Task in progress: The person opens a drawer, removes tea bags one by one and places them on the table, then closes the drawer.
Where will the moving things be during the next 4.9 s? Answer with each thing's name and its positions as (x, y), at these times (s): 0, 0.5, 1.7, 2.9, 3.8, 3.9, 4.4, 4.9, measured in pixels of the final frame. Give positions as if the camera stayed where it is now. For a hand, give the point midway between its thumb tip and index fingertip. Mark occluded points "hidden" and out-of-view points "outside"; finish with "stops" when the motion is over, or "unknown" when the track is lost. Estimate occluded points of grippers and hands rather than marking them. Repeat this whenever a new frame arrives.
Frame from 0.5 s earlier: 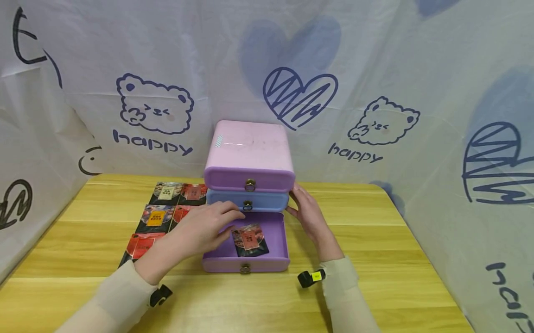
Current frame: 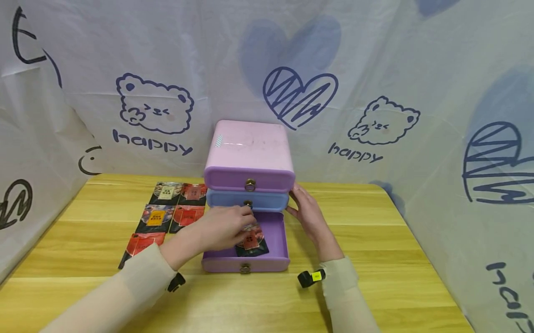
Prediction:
pink and black tea bag: (250, 241) (252, 242) (254, 242) (250, 234) (239, 226) (237, 226) (217, 223) (194, 223)
left hand: (252, 227) (254, 238) (251, 242) (247, 232) (238, 224) (235, 224) (221, 221) (192, 222)

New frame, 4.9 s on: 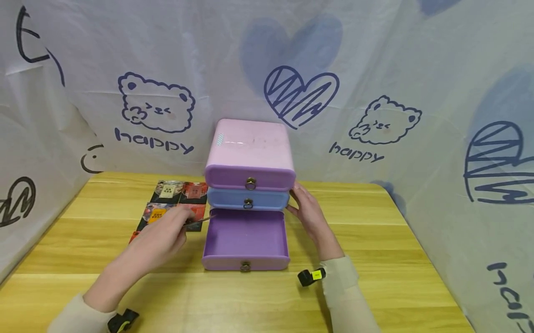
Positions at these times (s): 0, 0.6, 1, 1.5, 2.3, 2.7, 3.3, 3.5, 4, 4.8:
pink and black tea bag: (195, 221) (184, 231) (188, 238) (189, 244) (186, 252) (182, 250) stops
left hand: (193, 221) (182, 231) (185, 237) (189, 241) (191, 255) (188, 252) (188, 251) (189, 250) (203, 240) (238, 259)

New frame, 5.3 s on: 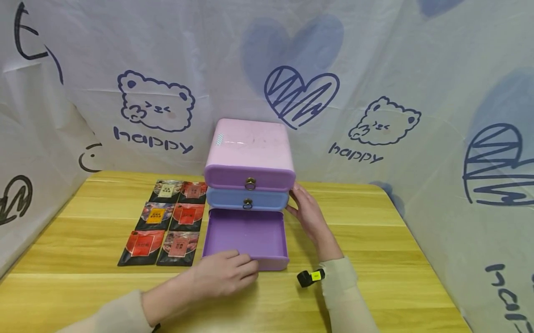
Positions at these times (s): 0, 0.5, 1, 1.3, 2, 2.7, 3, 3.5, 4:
purple plastic drawer: (245, 242) (245, 242) (245, 243) (245, 243) (245, 242) (244, 238) (244, 234) (245, 228) (245, 222)
left hand: (252, 268) (253, 270) (251, 271) (251, 270) (248, 269) (247, 264) (248, 260) (249, 252) (249, 243)

